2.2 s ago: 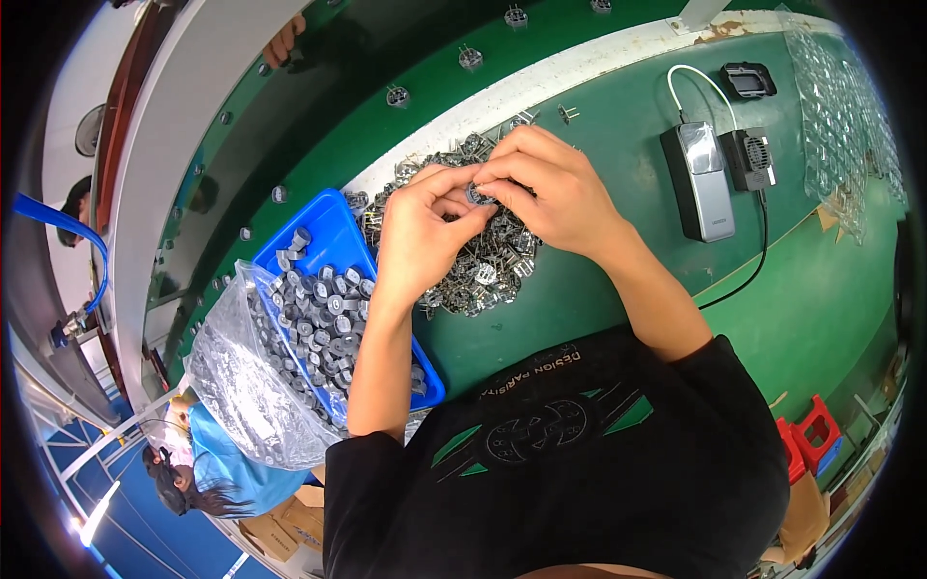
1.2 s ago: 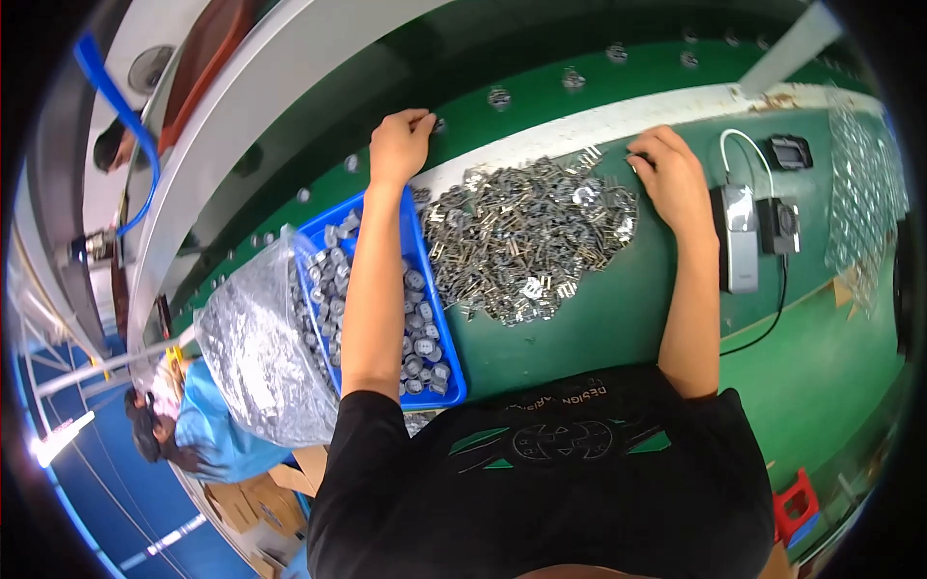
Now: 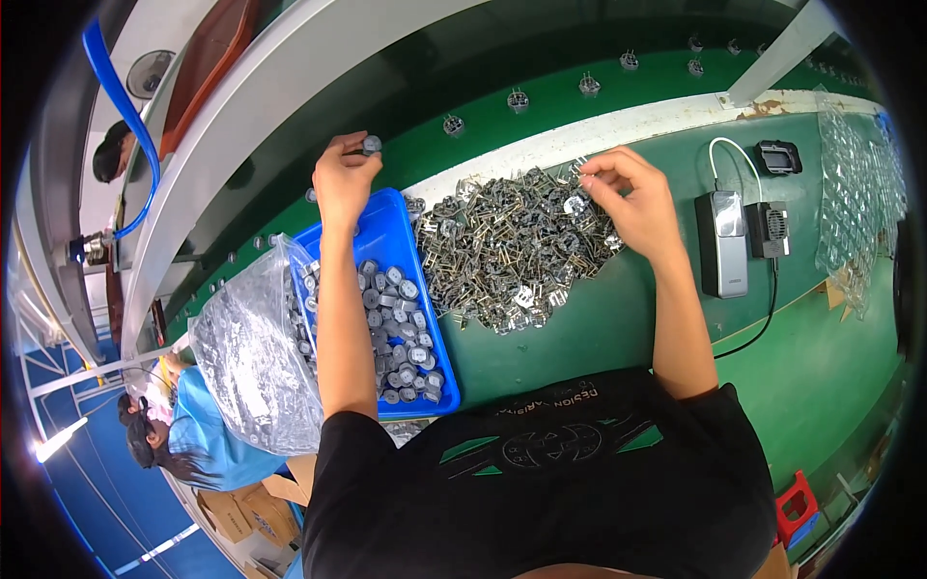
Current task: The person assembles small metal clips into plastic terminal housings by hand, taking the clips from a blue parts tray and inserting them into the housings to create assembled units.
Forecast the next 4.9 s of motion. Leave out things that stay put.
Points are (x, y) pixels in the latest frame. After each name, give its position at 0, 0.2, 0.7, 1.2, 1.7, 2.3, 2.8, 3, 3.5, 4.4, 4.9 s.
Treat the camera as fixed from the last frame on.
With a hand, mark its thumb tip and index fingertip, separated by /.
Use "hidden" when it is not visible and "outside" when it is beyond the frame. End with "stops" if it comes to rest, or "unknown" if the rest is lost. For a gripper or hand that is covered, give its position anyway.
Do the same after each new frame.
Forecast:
gray round plastic housing: (372, 145) (484, 166) (541, 207) (531, 225) (536, 231) (442, 145) (461, 126) stops
gray round plastic housing: hidden (340, 182) (340, 182) (340, 182) (340, 182) (347, 174) (350, 171) (351, 169) (421, 182) (513, 244) (384, 151)
pronged metal clip: (585, 177) (530, 221) (544, 213) (539, 215) (522, 231) (416, 147) stops
pronged metal clip: hidden hidden hidden hidden hidden hidden (596, 157) (599, 150) (565, 198) (509, 242) (384, 149)
left hand: (377, 159)/(364, 139) (468, 188)/(464, 144) (511, 223)/(510, 185) (533, 244)/(513, 212) (534, 248)/(511, 223) (415, 146)/(411, 138) (357, 159)/(353, 142) (345, 175)/(341, 148) (431, 191)/(419, 166) (519, 254)/(518, 217) (379, 148)/(375, 142)
right hand: (587, 185)/(581, 175) (541, 220)/(534, 205) (545, 210)/(537, 197) (547, 215)/(546, 204) (539, 229)/(535, 223) (600, 165)/(591, 147) (607, 162)/(604, 154) (611, 159)/(606, 148) (567, 196)/(558, 180) (524, 239)/(521, 230) (594, 174)/(583, 163)

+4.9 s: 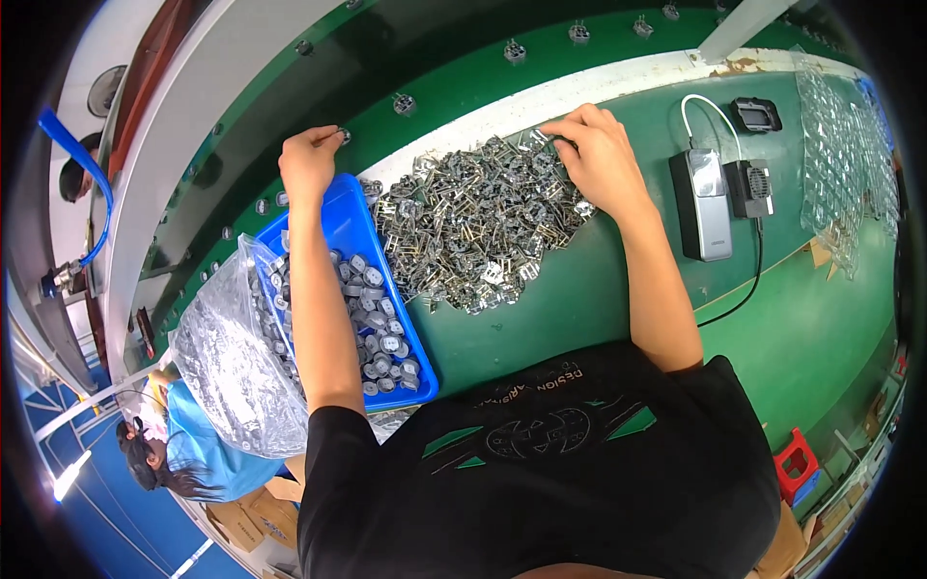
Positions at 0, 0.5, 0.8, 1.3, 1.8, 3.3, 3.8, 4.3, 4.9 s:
gray round plastic housing: (342, 136) (461, 74) stops
gray round plastic housing: hidden hidden (297, 185) (446, 193) (486, 217) (398, 102) stops
gray round plastic housing: hidden hidden hidden hidden hidden (300, 170) (389, 170) (469, 210) (469, 210)
pronged metal clip: (342, 135) (364, 125) (364, 125) (364, 125) (364, 125) hidden hidden hidden hidden
pronged metal clip: hidden (556, 125) (540, 132) (496, 198) (483, 214) (365, 119) stops
pronged metal clip: hidden hidden hidden hidden hidden (540, 127) (509, 168) (471, 204) (466, 207)
left hand: (338, 134)/(333, 129) (289, 172)/(286, 159) (299, 194)/(293, 171) (457, 211)/(448, 175) (501, 235)/(495, 192) (310, 180)/(299, 160) (394, 185)/(387, 152) (469, 229)/(455, 192) (473, 230)/(465, 194)
right hand: (562, 142)/(550, 130) (573, 132)/(563, 116) (563, 139)/(548, 117) (506, 202)/(497, 189) (495, 216)/(491, 205) (563, 136)/(552, 120) (514, 167)/(510, 162) (487, 207)/(477, 189) (489, 220)/(472, 196)

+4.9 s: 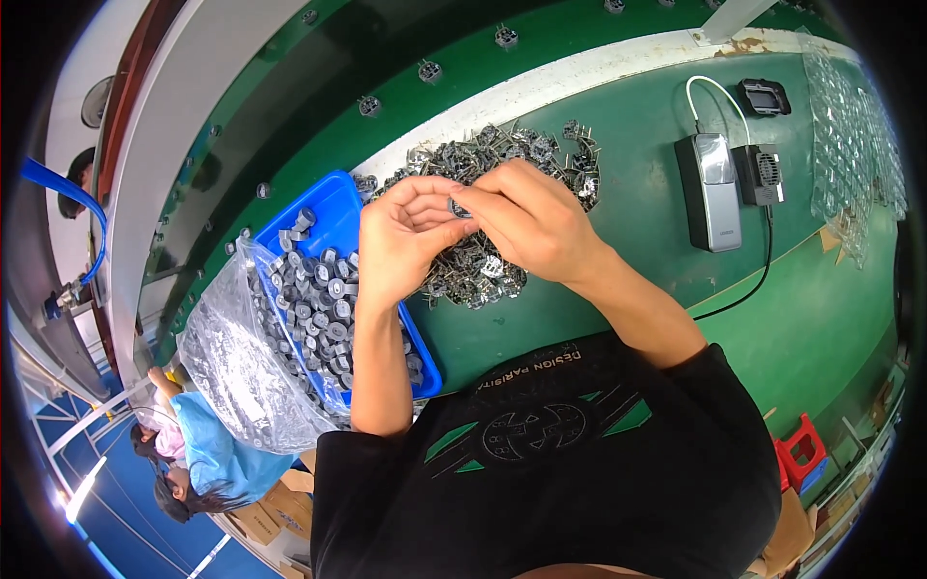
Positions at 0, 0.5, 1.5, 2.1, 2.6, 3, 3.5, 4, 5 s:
gray round plastic housing: (459, 207) (458, 195) (300, 151) stops
gray round plastic housing: hidden hidden hidden hidden hidden (339, 296) (353, 313) (359, 311) (347, 106)
pronged metal clip: (456, 204) (458, 192) (299, 148) (299, 148) (299, 148) (299, 148) (299, 148) (299, 148) hidden
pronged metal clip: hidden hidden (555, 137) (487, 191) (476, 210) (451, 232) (368, 292) (382, 289) (346, 103)
left hand: (468, 223)/(458, 186) (442, 199)/(438, 176) (316, 216)/(312, 222) (372, 267)/(366, 250) (369, 280)/(373, 250) (376, 280)/(371, 273) (403, 266)/(401, 244) (441, 273)/(424, 228) (319, 108)/(314, 98)
right hand: (484, 212)/(464, 190) (494, 199)/(461, 172) (583, 143)/(577, 131) (525, 183)/(505, 153) (506, 194)/(488, 181) (490, 208)/(472, 195) (431, 255)/(419, 243) (440, 247)/(429, 242) (541, 121)/(533, 116)

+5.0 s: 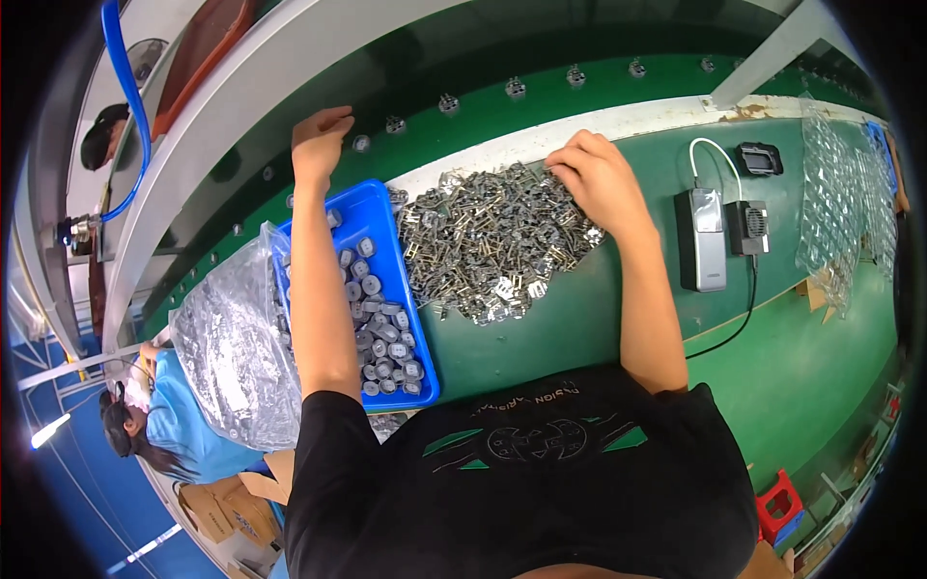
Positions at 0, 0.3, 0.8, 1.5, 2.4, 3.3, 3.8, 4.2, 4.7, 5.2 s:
gray round plastic housing: (361, 143) (360, 143) (461, 186) (501, 223) (410, 124) (442, 110) stops
gray round plastic housing: hidden hidden (345, 176) (345, 176) hidden (436, 170) (497, 214) (390, 160) (397, 154) (406, 145)
gray round plastic housing: hidden (303, 196) (303, 196) (303, 196) (303, 196) (303, 196) (303, 196) (303, 196) (303, 196) (398, 151)
pronged metal clip: hidden (532, 176) (505, 198) (516, 216) (411, 122) (442, 108) stops
pronged metal clip: hidden hidden hidden hidden hidden (513, 171) (496, 212) (390, 158) (385, 157) (380, 155)
pronged metal clip: hidden hidden hidden hidden hidden hidden hidden hidden (528, 148) (550, 148)
left hand: (356, 123)/(352, 114) (369, 148)/(355, 129) (456, 198)/(456, 166) (509, 240)/(489, 202) (402, 119)/(394, 117) (435, 192)/(434, 160) (492, 238)/(496, 199) (385, 165)/(388, 148) (334, 170)/(331, 152) (400, 163)/(395, 141)
right hand: (557, 166)/(550, 161) (549, 171)/(547, 159) (503, 211)/(495, 193) (497, 223)/(494, 209) (548, 171)/(547, 160) (519, 185)/(520, 176) (506, 213)/(504, 206) (534, 161)/(534, 141) (543, 154)/(537, 146) (550, 151)/(550, 142)

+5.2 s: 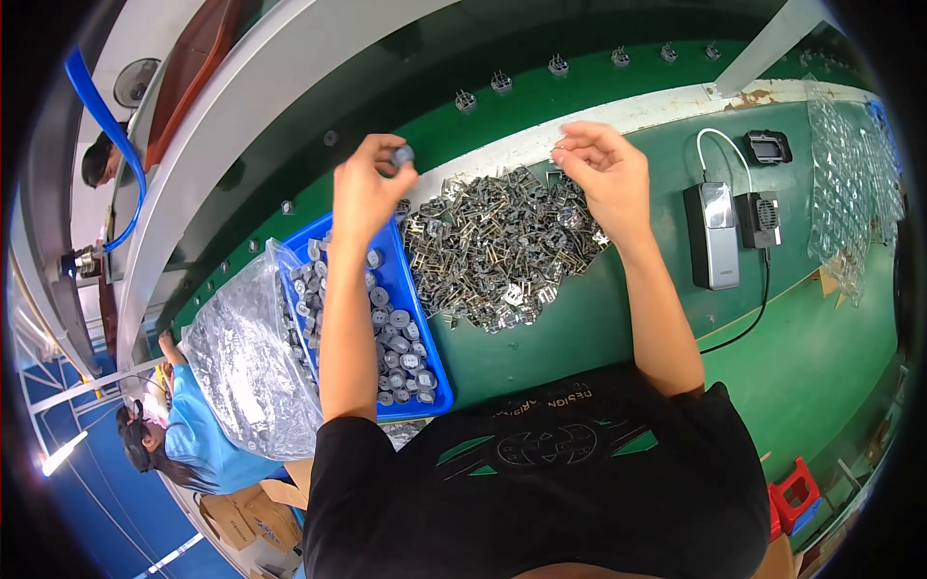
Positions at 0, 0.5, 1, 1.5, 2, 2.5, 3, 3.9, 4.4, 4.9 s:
gray round plastic housing: (401, 156) (510, 208) (458, 154) (444, 127) stops
gray round plastic housing: (330, 138) (330, 138) (330, 138) (347, 123) (355, 117) (489, 204) (521, 224) (439, 134) stops
gray round plastic housing: hidden (311, 192) (311, 192) (311, 192) (311, 192) (311, 192) (311, 192) (335, 175) (343, 169) (459, 203)
pronged metal clip: (556, 151) (509, 205) (457, 152) (444, 124) (444, 124) (444, 124) (444, 124) hidden hidden hidden
pronged metal clip: hidden hidden hidden hidden (556, 170) (512, 199) (505, 222) (388, 151) stops
pronged metal clip: hidden hidden hidden hidden hidden hidden hidden hidden (541, 169) (507, 207)
left hand: (405, 167)/(398, 145) (509, 230)/(507, 191) (449, 157)/(450, 142) (385, 121)/(386, 114) (370, 118)/(359, 105) (475, 224)/(467, 178) (507, 246)/(496, 205) (359, 155)/(359, 147) (353, 171)/(340, 155) (455, 199)/(458, 178)
right hand: (557, 149)/(557, 140) (517, 201)/(514, 191) (574, 166)/(561, 144) (554, 174)/(541, 157) (554, 168)/(540, 152) (515, 211)/(517, 196) (514, 221)/(515, 213) (585, 167)/(586, 159) (544, 174)/(554, 170) (509, 217)/(524, 211)

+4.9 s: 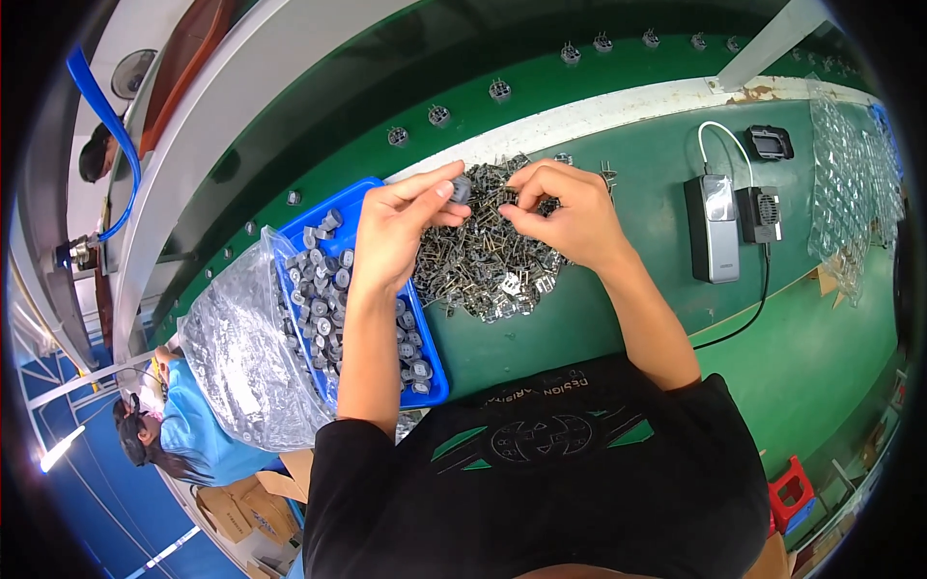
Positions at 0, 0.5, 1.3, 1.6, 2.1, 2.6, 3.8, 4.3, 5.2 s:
gray round plastic housing: (459, 190) (502, 213) (483, 184) (385, 134) (406, 131) stops
gray round plastic housing: (293, 197) (293, 197) (293, 197) (316, 193) (352, 188) (386, 184) (493, 229) (381, 152) (387, 141)
pronged metal clip: (507, 197) (521, 188) (481, 183) (386, 132) (443, 120) stops
pronged metal clip: hidden hidden hidden hidden (596, 143) (530, 191) (485, 228) (380, 151) (386, 138)
left hand: (454, 188)/(457, 167) (490, 226)/(493, 181) (442, 195)/(439, 173) (374, 136)/(366, 131) (325, 161)/(310, 163) (385, 206)/(386, 174) (497, 250)/(492, 197) (378, 152)/(373, 143) (373, 238)/(356, 222)
right hand: (509, 207)/(524, 201) (522, 197)/(525, 182) (547, 186)/(531, 169) (620, 175)/(615, 163) (605, 153)/(602, 141) (540, 198)/(528, 185) (499, 229)/(495, 220) (615, 170)/(628, 171) (574, 163)/(573, 144)

